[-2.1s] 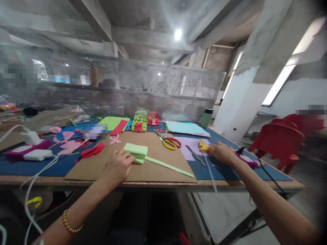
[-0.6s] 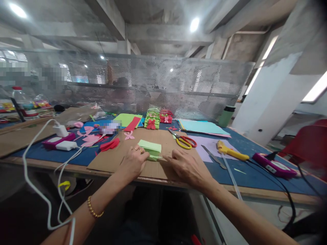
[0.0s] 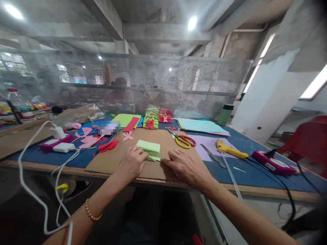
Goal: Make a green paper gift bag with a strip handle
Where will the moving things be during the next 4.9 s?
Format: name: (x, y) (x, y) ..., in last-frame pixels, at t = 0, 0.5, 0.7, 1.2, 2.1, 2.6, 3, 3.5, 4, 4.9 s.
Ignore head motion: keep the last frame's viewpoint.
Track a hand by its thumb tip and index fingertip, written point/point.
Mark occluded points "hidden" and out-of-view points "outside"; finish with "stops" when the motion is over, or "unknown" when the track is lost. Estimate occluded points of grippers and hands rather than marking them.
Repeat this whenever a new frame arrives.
light green folded paper bag: (149, 149) (149, 149) (149, 149) (150, 149) (149, 149) (149, 150) (149, 147) (149, 147) (147, 150) (167, 186)
light green paper strip: (158, 159) (157, 160) (158, 160) (158, 160) (203, 173) (201, 172) (166, 161) (179, 167) (177, 161) (205, 139)
left hand: (144, 158)/(148, 159) (146, 159)/(154, 157) (146, 159)/(153, 158) (144, 158)/(153, 158) (143, 157)/(148, 156) (143, 157)/(148, 156) (144, 156)/(150, 155) (146, 158)/(148, 159) (149, 162)/(148, 159) (164, 170)/(165, 177)
right hand: (167, 165)/(163, 164) (168, 165)/(163, 164) (168, 165)/(163, 164) (168, 163)/(162, 163) (162, 160)/(154, 161) (162, 158)/(153, 159) (177, 169)/(166, 168) (174, 189)/(163, 184) (177, 200)/(166, 193) (188, 162)/(184, 163)

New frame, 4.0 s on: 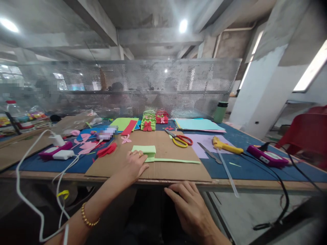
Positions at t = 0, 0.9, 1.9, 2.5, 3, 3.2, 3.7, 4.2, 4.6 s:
light green folded paper bag: (145, 152) (163, 184) (162, 189) (163, 198) (162, 202) (162, 201) (164, 202) (164, 202) (163, 193)
light green paper strip: (175, 161) (197, 137) (199, 145) (196, 141) (189, 210) (165, 213) (153, 220) (153, 221) (149, 222)
left hand: (147, 164)/(147, 160) (159, 169)/(161, 176) (162, 173)/(161, 181) (167, 172)/(162, 183) (164, 170)/(161, 180) (163, 170)/(159, 180) (163, 171)/(159, 182) (163, 171)/(159, 183) (167, 164)/(162, 175)
right hand: (175, 197)/(164, 192) (181, 160)/(179, 161) (170, 165)/(173, 174) (172, 167)/(177, 175) (171, 173)/(166, 175) (169, 176)/(164, 173) (169, 181)/(163, 175) (168, 184)/(163, 177) (176, 180)/(164, 173)

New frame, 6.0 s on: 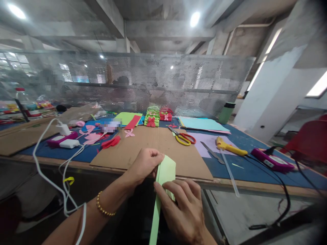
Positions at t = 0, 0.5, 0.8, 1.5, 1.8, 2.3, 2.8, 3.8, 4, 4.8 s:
light green folded paper bag: (166, 174) (178, 179) (184, 192) (177, 195) (175, 195) (171, 197) (156, 178) (148, 160) stops
light green paper strip: (156, 216) (209, 193) (194, 168) (192, 167) (191, 167) (191, 167) (174, 154) (167, 151) (168, 152) (170, 155)
yellow hot glue gun: (228, 147) (228, 147) (228, 147) (228, 147) (228, 147) (228, 147) (228, 147) (225, 144) (225, 137) (189, 149)
left hand: (168, 154)/(161, 164) (165, 150)/(160, 162) (178, 178)/(181, 171) (172, 181)/(180, 166) (169, 178)/(181, 163) (177, 174)/(169, 182) (163, 161)/(155, 164) (155, 153)/(154, 151) stops
right hand: (165, 193)/(156, 185) (188, 178)/(182, 175) (183, 171)/(181, 177) (176, 173)/(177, 179) (175, 175)/(177, 179) (175, 173)/(175, 180) (188, 162)/(184, 160) (223, 147)/(224, 144) (223, 138)/(220, 143) (194, 152)/(187, 160)

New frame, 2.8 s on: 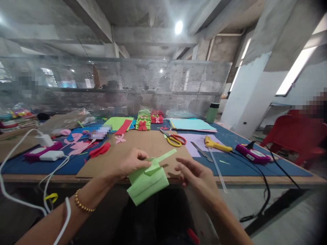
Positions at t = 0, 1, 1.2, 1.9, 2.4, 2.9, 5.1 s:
light green folded paper bag: (148, 182) (141, 165) (141, 165) (139, 165) (139, 166) stops
light green paper strip: (165, 157) (159, 154) (160, 154) (161, 158) (160, 157) (152, 156) (157, 156)
yellow hot glue gun: (216, 145) (213, 142) (211, 136) (178, 150) (175, 150) (166, 145) (174, 148)
left hand: (154, 165)/(147, 168) (148, 157)/(147, 154) (148, 158)/(147, 156) (148, 156)/(146, 154) (144, 156)/(144, 159) (146, 152)/(145, 158) (146, 153)/(145, 158)
right hand: (178, 163)/(175, 161) (211, 145)/(212, 142) (210, 137)/(208, 142) (183, 153)/(178, 161) (179, 153)/(181, 166) (172, 150)/(168, 155) (182, 152)/(179, 154)

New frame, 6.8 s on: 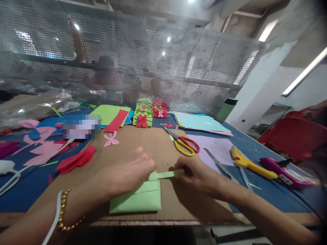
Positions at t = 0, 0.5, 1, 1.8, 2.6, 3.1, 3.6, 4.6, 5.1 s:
light green paper strip: (170, 174) (161, 171) (162, 167) (159, 175) (155, 175) (153, 175) stops
right hand: (176, 174)/(176, 175) (168, 165)/(166, 165) (166, 163)/(163, 161) (158, 173)/(163, 176) (159, 172)/(160, 175) stops

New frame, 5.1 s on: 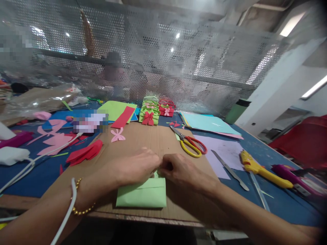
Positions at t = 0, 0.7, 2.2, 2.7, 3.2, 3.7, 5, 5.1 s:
light green folded paper bag: (142, 193) (142, 192) (141, 193) (142, 191) (143, 189) (150, 192) (159, 197) (158, 195)
light green paper strip: (156, 174) (155, 175) (155, 174) (164, 174) (163, 174) (169, 175) (177, 173) (177, 172)
left hand: (154, 170)/(150, 174) (154, 172)/(150, 175) (154, 171)/(150, 176) (151, 170)/(151, 176) (138, 162)/(131, 159) (136, 192)/(141, 175) (150, 204)/(151, 179) (147, 196)/(148, 177)
right hand: (163, 171)/(164, 172) (170, 178)/(158, 181) (168, 178)/(162, 182) (179, 171)/(161, 175) (189, 180)/(177, 170) (177, 184)/(169, 167) (184, 191)/(176, 190) (184, 194)/(178, 195)

